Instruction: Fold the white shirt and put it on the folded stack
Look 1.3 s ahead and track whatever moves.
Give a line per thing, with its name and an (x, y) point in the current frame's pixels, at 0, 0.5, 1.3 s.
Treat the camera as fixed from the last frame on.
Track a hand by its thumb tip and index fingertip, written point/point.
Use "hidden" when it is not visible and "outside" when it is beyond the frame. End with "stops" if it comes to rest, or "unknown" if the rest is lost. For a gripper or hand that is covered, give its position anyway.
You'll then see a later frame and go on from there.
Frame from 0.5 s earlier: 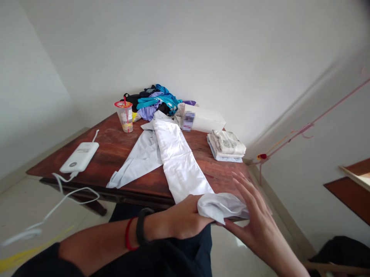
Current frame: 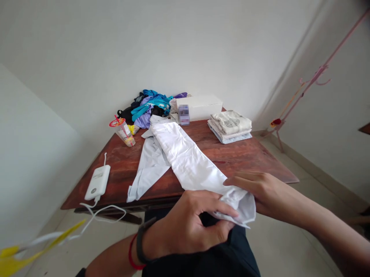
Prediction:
left hand: (233, 227)/(241, 225) (218, 224)/(235, 225) (212, 229)/(217, 233)
right hand: (235, 195)/(228, 195) (234, 184)/(227, 191) (234, 203)/(228, 207)

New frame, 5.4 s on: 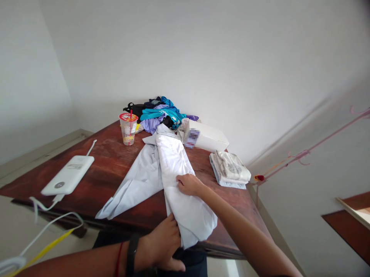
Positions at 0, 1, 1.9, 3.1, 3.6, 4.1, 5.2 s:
white collared shirt: (182, 189) (184, 190) (186, 194) (189, 216) (191, 208) (188, 221) (181, 205)
left hand: (187, 274)/(198, 234) (172, 254)/(180, 232) (192, 245)/(189, 227) (174, 244)/(189, 228) (180, 233)/(183, 220) (166, 217)/(171, 216) (167, 196)/(168, 177)
right hand: (179, 183)/(180, 184) (216, 206)/(210, 209) (214, 222)/(210, 215) (230, 242)/(218, 240) (208, 238)/(209, 209) (215, 236)/(214, 252) (199, 195)/(197, 202)

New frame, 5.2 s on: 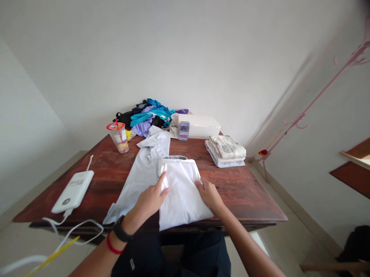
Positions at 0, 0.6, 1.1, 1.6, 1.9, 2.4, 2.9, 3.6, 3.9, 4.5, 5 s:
white collared shirt: (182, 194) (180, 195) (179, 193) (179, 193) (179, 194) (178, 195) (186, 185) (185, 176) (185, 174) (183, 169) (181, 167)
left hand: (166, 188)/(164, 172) (184, 180)/(189, 169) (179, 181)/(187, 169) (177, 189)/(184, 180) (177, 193)/(181, 179) (178, 194)/(180, 178) (184, 184)/(186, 169) (178, 157)/(181, 159) (177, 156)/(180, 158) stops
right hand: (197, 181)/(198, 188) (186, 178)/(186, 167) (182, 180)/(183, 169) (181, 188)/(184, 175) (181, 188)/(183, 174) (181, 189)/(184, 175) (185, 167)/(185, 157) (194, 161)/(189, 156) stops

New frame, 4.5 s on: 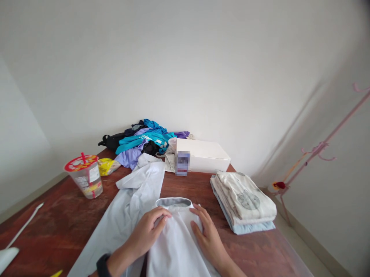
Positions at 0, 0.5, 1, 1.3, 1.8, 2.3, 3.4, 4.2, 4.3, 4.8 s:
white collared shirt: (178, 245) (176, 237) (176, 233) (176, 235) (176, 241) (177, 241) (180, 252) (181, 271) stops
left hand: (167, 216)/(173, 220) (166, 216)/(172, 220) (166, 217)/(172, 220) (167, 216)/(173, 219) (167, 217)/(173, 219) (167, 218)/(173, 220) (168, 218)/(173, 219) (167, 220)/(164, 199) stops

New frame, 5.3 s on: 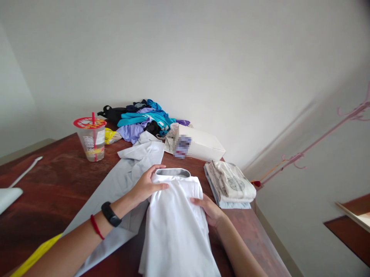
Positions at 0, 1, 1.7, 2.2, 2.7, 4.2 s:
white collared shirt: (176, 223) (176, 225) (176, 225) (176, 226) (177, 226) (186, 222)
left hand: (170, 185)/(166, 168) (168, 177)/(161, 168) (169, 178)/(170, 176) (169, 177)/(168, 182) (166, 171)/(167, 181) (156, 164)/(165, 174)
right hand: (191, 200)/(185, 193) (186, 204)/(184, 193) (187, 202)/(183, 194) (187, 203)/(184, 194) (188, 203)/(184, 194) (201, 196)/(196, 190)

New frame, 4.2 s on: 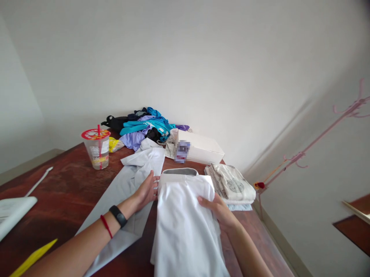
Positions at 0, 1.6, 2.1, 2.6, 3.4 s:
white collared shirt: (186, 223) (235, 178) (239, 179) (236, 181) (227, 183)
left hand: (157, 169)/(166, 179) (156, 172)/(165, 180) (157, 173)/(166, 181) (159, 173)/(166, 182) (164, 177)/(167, 186)
right hand: (200, 198)/(196, 193) (234, 172)/(233, 174) (239, 162)/(238, 165) (233, 162)/(234, 162) (216, 165)/(219, 160)

